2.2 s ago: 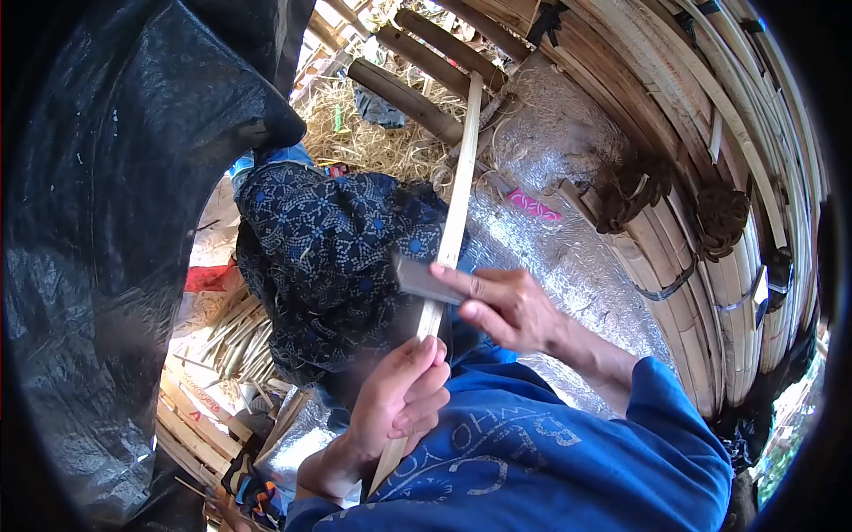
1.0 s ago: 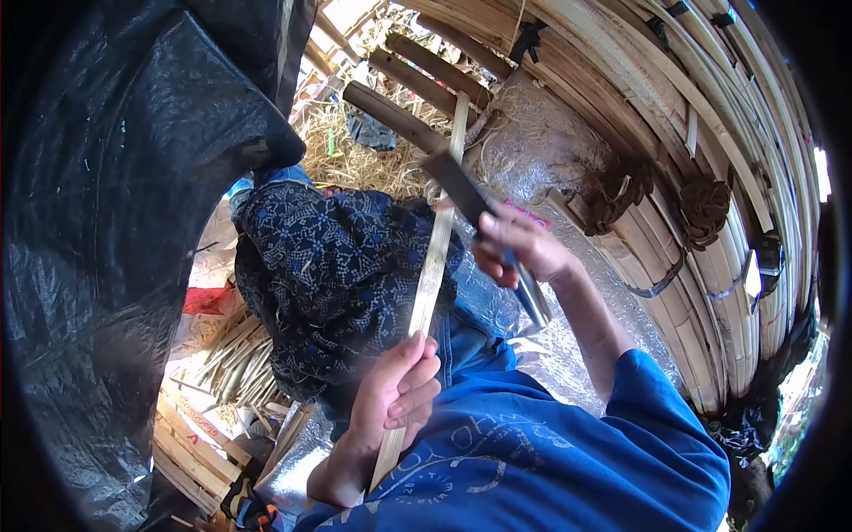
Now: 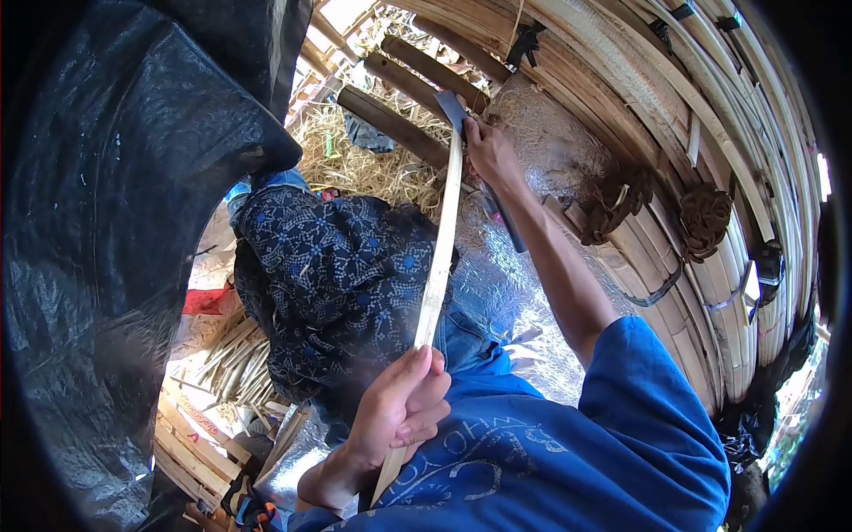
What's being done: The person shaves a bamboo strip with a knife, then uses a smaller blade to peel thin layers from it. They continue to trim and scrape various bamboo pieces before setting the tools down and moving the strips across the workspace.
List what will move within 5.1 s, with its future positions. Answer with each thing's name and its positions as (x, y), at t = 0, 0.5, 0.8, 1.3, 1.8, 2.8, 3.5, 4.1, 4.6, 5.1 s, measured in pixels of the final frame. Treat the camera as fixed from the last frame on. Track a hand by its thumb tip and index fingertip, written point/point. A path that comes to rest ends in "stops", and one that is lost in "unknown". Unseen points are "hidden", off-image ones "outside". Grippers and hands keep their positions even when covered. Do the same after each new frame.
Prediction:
long pale bamboo strip: (439, 271) (440, 275) (435, 271) (433, 271) (427, 277) stops
broad-bladed metal knife: (481, 162) (476, 159) (470, 165) (468, 176) (467, 180) (468, 189) (477, 213) (482, 154) (481, 163) (471, 204)
left hand: (421, 347)/(442, 367) (427, 348)/(443, 370) (428, 341)/(437, 365) (430, 339)/(438, 363) (415, 337)/(429, 358) stops
right hand: (470, 118)/(467, 138) (470, 117)/(467, 139) (467, 132)/(463, 154) (465, 141)/(460, 163) (464, 143)/(461, 174) (466, 156)/(462, 181) (465, 171)/(459, 194) (470, 118)/(466, 137) (472, 124)/(469, 142) (466, 170)/(462, 195)

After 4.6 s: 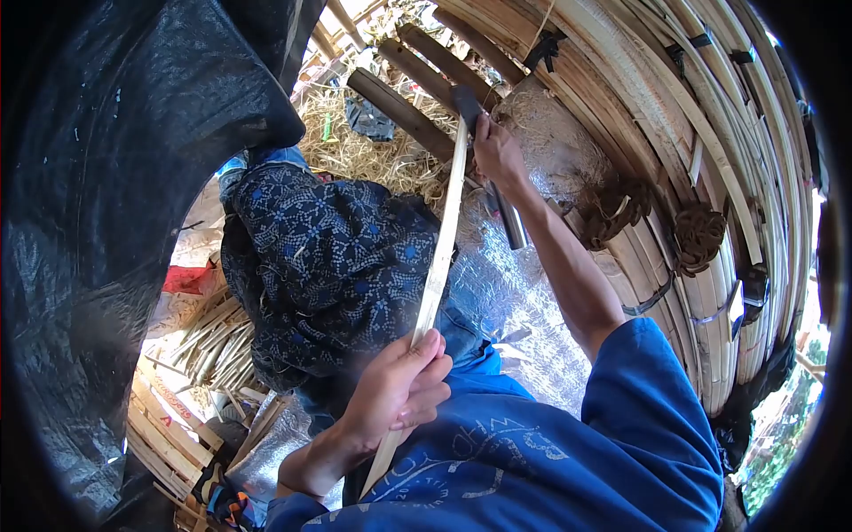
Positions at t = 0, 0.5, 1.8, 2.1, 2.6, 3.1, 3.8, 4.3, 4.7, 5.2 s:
long pale bamboo strip: (441, 263) (436, 265) (424, 264) (423, 273) (425, 269) (426, 267) (429, 264) (426, 264) (439, 257) (458, 240)
broad-bladed metal knife: (487, 160) (478, 198) (463, 281) (439, 285) (456, 260) (494, 213) (485, 246) (451, 259) (481, 219) (429, 270)
left hand: (429, 329)/(442, 354) (424, 329)/(436, 352) (406, 327)/(422, 348) stops
right hand: (484, 120)/(477, 137) (477, 164)/(469, 189) (454, 295)/(448, 254) (449, 351)/(455, 322) (476, 290)/(482, 288) (483, 266)/(497, 253) (473, 275)/(488, 262) (471, 271)/(473, 263) (485, 249)/(496, 239) (464, 274)/(468, 253)

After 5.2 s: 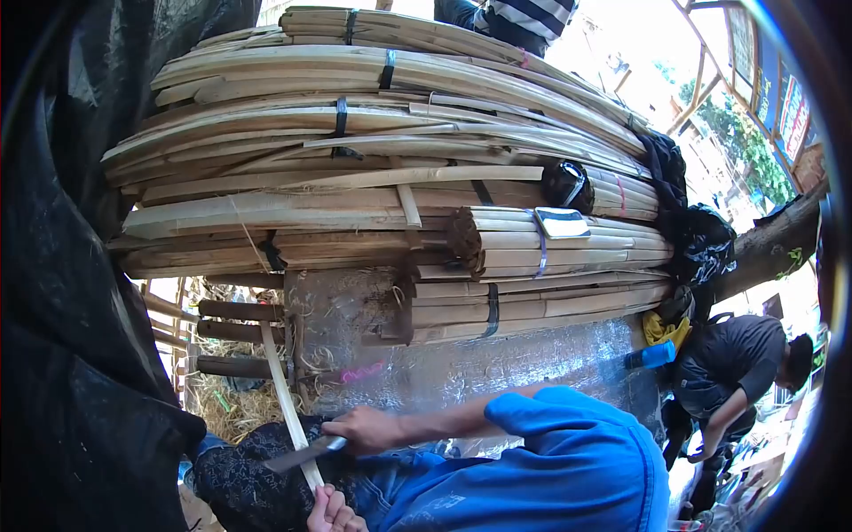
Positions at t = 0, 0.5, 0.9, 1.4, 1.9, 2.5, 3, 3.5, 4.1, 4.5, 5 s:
long pale bamboo strip: (296, 428) (295, 449) (288, 448) (277, 434) (281, 446) (282, 449) (281, 439) (283, 438) (282, 440) (280, 442) (275, 438)
broad-bladed metal knife: (314, 451) (326, 405) (340, 441) (317, 362) (325, 412) (313, 416) (303, 396) (294, 374) (286, 365) (272, 338) (270, 319)
left hand: (315, 488)/(325, 489) (319, 480)/(328, 484) (314, 482)/(325, 489) (299, 470)/(312, 472) (305, 485)/(317, 486) (308, 485)/(319, 488) (304, 475)/(318, 479) (305, 472)/(318, 479) (305, 475)/(317, 479) (304, 475)/(314, 480) (301, 474)/(310, 488)
right hand: (336, 436)/(324, 425) (335, 425)/(329, 417) (347, 433)/(345, 430) (322, 391)/(324, 377) (321, 420)/(327, 421) (307, 427)/(301, 402) (298, 405)/(302, 400) (276, 358)/(292, 376) (267, 352)/(280, 362) (253, 322)/(278, 333) (237, 326)/(249, 324)

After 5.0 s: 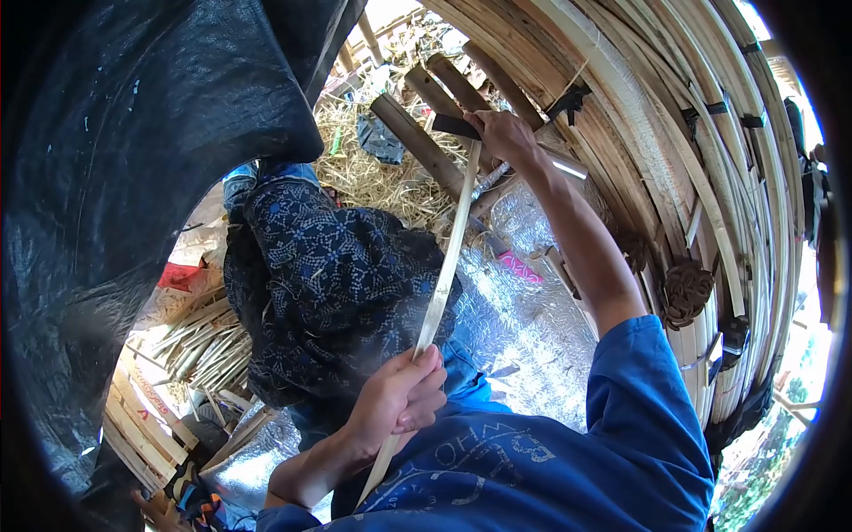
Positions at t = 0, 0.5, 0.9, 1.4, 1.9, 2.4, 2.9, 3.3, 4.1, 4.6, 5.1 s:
long pale bamboo strip: (445, 282) (442, 284) (441, 290) (439, 289) (442, 289) (439, 289) (441, 292) (437, 298) (442, 297) (445, 300) (442, 307)
broad-bladed metal knife: (506, 144) (509, 142) (509, 147) (511, 158) (511, 167) (503, 191) (500, 200) (503, 205) (493, 193) (491, 232) (485, 261)
right hand: (469, 114)/(477, 123) (475, 115)/(484, 129) (477, 120)/(485, 136) (479, 128)/(487, 147) (484, 134)/(492, 160) (487, 156)/(492, 183) (488, 170)/(490, 199) (481, 168)/(480, 184) (484, 161)/(489, 196) (489, 214)/(492, 234) (488, 231)/(489, 265)

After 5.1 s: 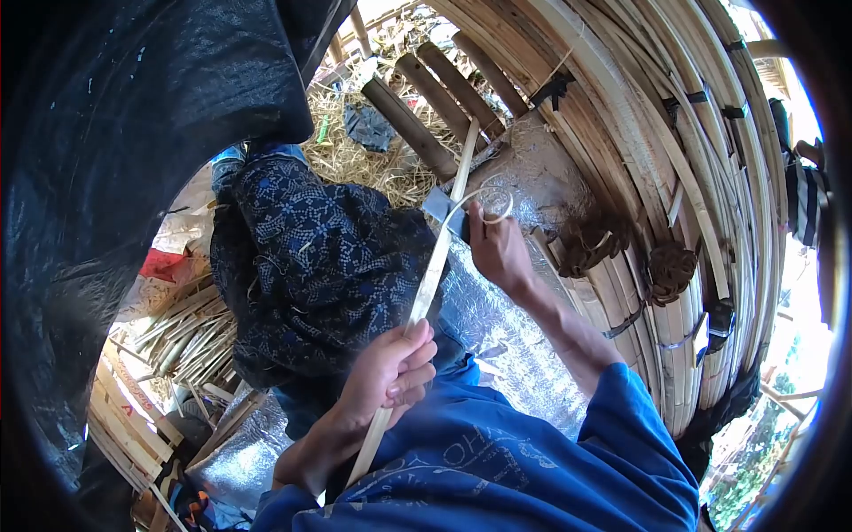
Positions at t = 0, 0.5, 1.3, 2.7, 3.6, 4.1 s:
long pale bamboo strip: (434, 269) (432, 275) (429, 276) (427, 281) (419, 269) (413, 283)
broad-bladed metal knife: (473, 234) (468, 225) (499, 258) (560, 203) (513, 194) (442, 252)
left hand: (421, 318)/(415, 348) (423, 323)/(422, 348) (416, 324)/(424, 345) (384, 369)/(402, 396) (374, 353)/(382, 385) (379, 360)/(386, 390)
right hand: (476, 203)/(477, 239) (471, 191)/(472, 222) (511, 221)/(492, 210) (541, 208)/(543, 211) (486, 217)/(488, 198) (495, 251)/(498, 230)

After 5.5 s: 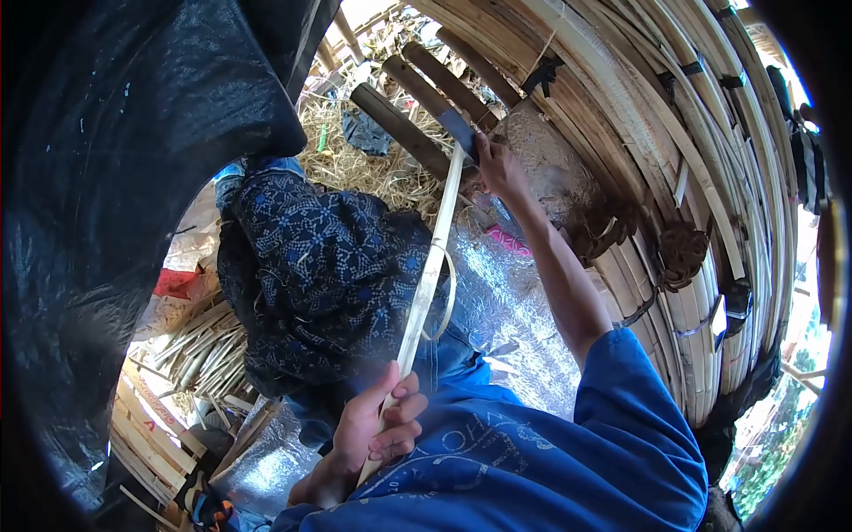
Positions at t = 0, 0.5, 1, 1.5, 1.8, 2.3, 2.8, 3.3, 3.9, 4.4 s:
broad-bladed metal knife: (485, 170) (482, 158) (475, 173) (485, 164) (485, 150) (474, 141) (461, 157) (460, 162) (450, 237) (446, 201)
left hand: (388, 358)/(398, 396) (398, 358)/(409, 399) (406, 355)/(417, 396) (397, 355)/(407, 394) stops
right hand: (479, 135)/(479, 162) (482, 131)/(480, 157) (477, 151)/(472, 181) (470, 131)/(468, 137) (472, 114)/(466, 126) (467, 105)/(471, 133) (452, 143)/(461, 145) (455, 139)/(462, 154) (458, 219)/(458, 238) (451, 181)/(454, 213)

